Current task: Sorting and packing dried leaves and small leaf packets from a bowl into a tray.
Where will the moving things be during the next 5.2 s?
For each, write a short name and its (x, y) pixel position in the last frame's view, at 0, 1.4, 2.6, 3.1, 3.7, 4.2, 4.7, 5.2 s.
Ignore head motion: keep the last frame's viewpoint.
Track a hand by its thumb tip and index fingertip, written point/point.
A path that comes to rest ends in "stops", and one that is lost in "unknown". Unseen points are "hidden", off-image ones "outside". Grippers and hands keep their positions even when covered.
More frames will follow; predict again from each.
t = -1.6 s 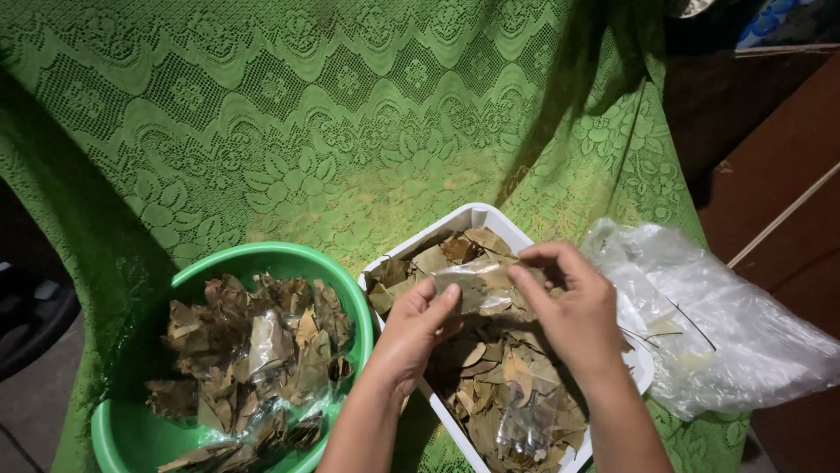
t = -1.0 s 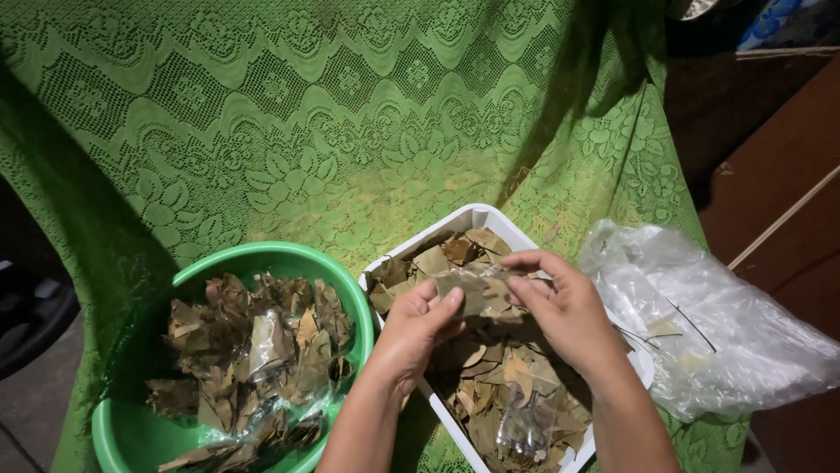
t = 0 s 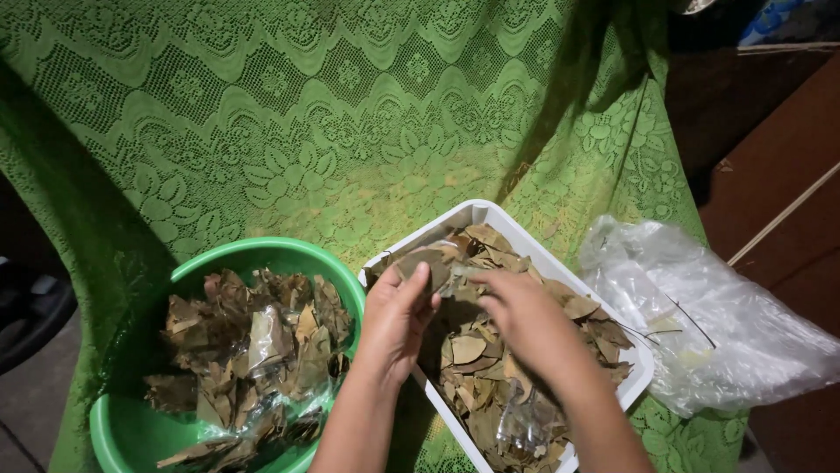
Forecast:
clear packet of dried leaves: (430, 268) (464, 284) (436, 272) (459, 284) (457, 282) (458, 283) (461, 282) (435, 271)
left hand: (424, 267)/(424, 265) (466, 294)/(468, 276) (434, 271)/(431, 258) (455, 285)/(455, 268) (452, 284)/(452, 265) (453, 283)/(452, 262) (455, 285)/(452, 265) (436, 271)/(431, 258)
right hand: (483, 305)/(470, 286) (502, 280)/(507, 270) (499, 307)/(486, 295) (527, 272)/(549, 217) (532, 266)/(536, 245) (519, 268)/(509, 256) (518, 272)/(500, 265) (511, 303)/(504, 282)

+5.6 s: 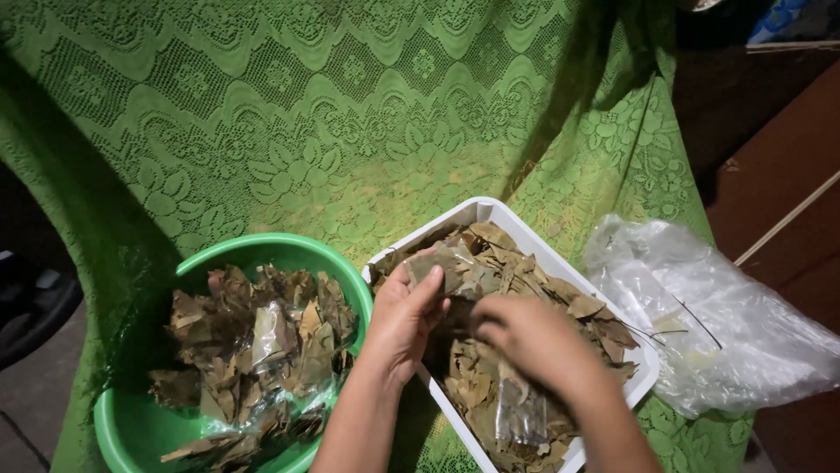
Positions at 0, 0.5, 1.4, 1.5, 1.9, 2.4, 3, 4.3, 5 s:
clear packet of dried leaves: (441, 269) (452, 274) (462, 280) (461, 280) (461, 279) (464, 283) (465, 283) (459, 282) (476, 292)
left hand: (443, 275)/(440, 258) (457, 276)/(451, 256) (466, 280)/(459, 260) (462, 281)/(457, 261) (464, 278)/(460, 254) (463, 287)/(461, 264) (463, 285)/(461, 261) (463, 279)/(462, 257) (480, 296)/(482, 274)
right hand: (484, 338)/(470, 336) (531, 271)/(532, 245) (508, 278)/(519, 256) (506, 283)/(514, 264) (518, 281)/(520, 265) (513, 289)/(512, 276) (508, 292)/(504, 278) (537, 286)/(552, 243) (519, 302)/(529, 252)

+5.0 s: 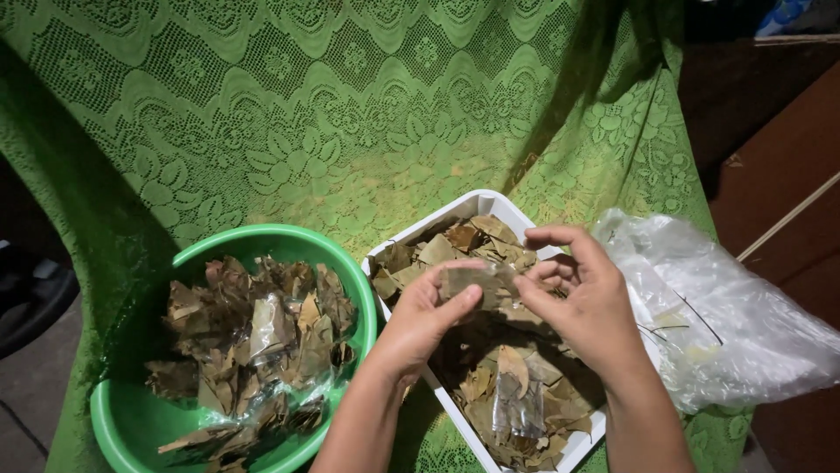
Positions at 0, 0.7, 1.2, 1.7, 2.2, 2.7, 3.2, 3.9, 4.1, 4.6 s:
clear packet of dried leaves: (478, 285) (485, 300) (488, 299) (460, 287) (256, 349) (260, 354) stops
left hand: (482, 289)/(484, 267) (497, 294)/(499, 292) (496, 318)/(489, 281) (465, 298)/(470, 289) (260, 346)/(259, 348) (405, 307)/(380, 257) (503, 294)/(503, 271) (501, 274)/(489, 249) (491, 274)/(491, 264) (482, 283)/(487, 279)
right hand: (521, 296)/(532, 244) (476, 297)/(498, 289) (518, 302)/(516, 290) (526, 287)/(516, 270) (680, 282)/(678, 273) (648, 285)/(649, 283) (623, 247)/(621, 236) (490, 296)/(493, 261) (493, 279)/(499, 261) (498, 289)/(499, 262)

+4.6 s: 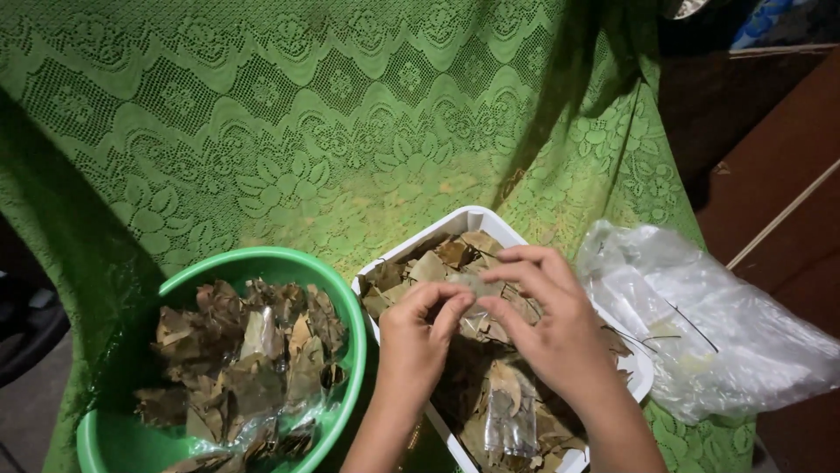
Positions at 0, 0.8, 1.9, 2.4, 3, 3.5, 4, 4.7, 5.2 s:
small clear plastic sachet: (470, 294) (436, 300) (441, 310) (451, 318) (457, 321) (452, 318) (455, 316) (449, 315) (444, 315)
brown dried leaf: hidden hidden (512, 300) (482, 309) (464, 323) (460, 321) (460, 316) (452, 320) hidden
left hand: (468, 300)/(473, 296) (426, 307)/(425, 292) (423, 324)/(421, 297) (432, 324)/(433, 303) (441, 336)/(447, 307) (435, 338)/(444, 309) (437, 335)/(437, 301) (457, 338)/(452, 308) (453, 337)/(443, 304)
right hand: (484, 306)/(484, 279) (467, 297)/(440, 301) (523, 291)/(522, 273) (509, 314)/(494, 301) (484, 321)/(475, 294) (486, 331)/(449, 300) (504, 291)/(503, 282) (473, 286)/(474, 286) (460, 301)/(447, 294)

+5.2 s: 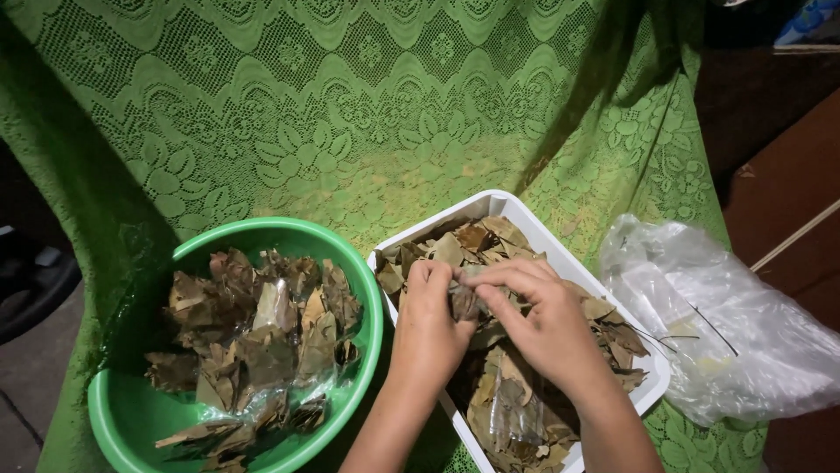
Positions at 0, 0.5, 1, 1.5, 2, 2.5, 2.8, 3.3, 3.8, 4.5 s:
dark green dried leaf: hidden hidden (521, 274) (538, 262) (503, 270) (503, 273) (539, 262) (497, 286) (484, 300) (499, 284)
left hand: (469, 322)/(461, 289) (475, 304)/(456, 280) (451, 313)/(452, 282) (451, 316)/(446, 286) (495, 301)/(479, 274) (504, 309)/(480, 272) (479, 313)/(464, 274) (461, 307)/(449, 286) (465, 315)/(457, 288) (469, 298)/(453, 255)
right hand: (482, 286)/(469, 279) (483, 325)/(464, 300) (562, 269)/(572, 232) (582, 258)/(592, 233) (514, 292)/(516, 252) (506, 291)/(512, 265) (544, 283)/(561, 251) (506, 299)/(508, 274) (495, 310)/(498, 300) (507, 296)/(519, 271)

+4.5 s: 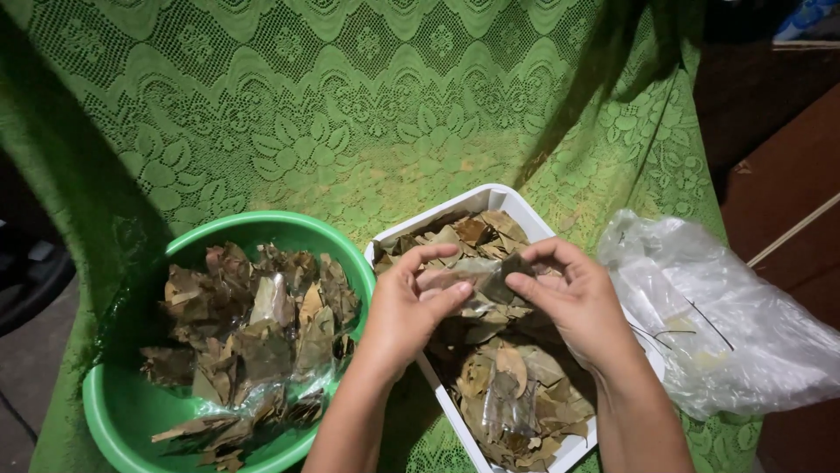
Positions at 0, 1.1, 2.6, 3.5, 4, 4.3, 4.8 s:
small clear plastic sachet: (455, 280) (458, 285) (470, 292) (469, 285) (467, 289) (469, 284) (472, 272)
dark green dried leaf: (499, 279) (492, 278) (491, 289) (484, 287) (478, 288) (480, 285) (485, 272)
left hand: (469, 291)/(453, 249) (479, 305)/(463, 242) (488, 316)/(469, 244) (469, 296)/(456, 240) (482, 297)/(467, 245) (471, 277)/(458, 233) (439, 252)/(456, 257)
right hand: (507, 290)/(519, 265) (504, 298)/(497, 261) (486, 300)/(494, 283) (497, 295)/(479, 279) (480, 286)/(488, 278) (501, 277)/(495, 274) (516, 283)/(519, 265)

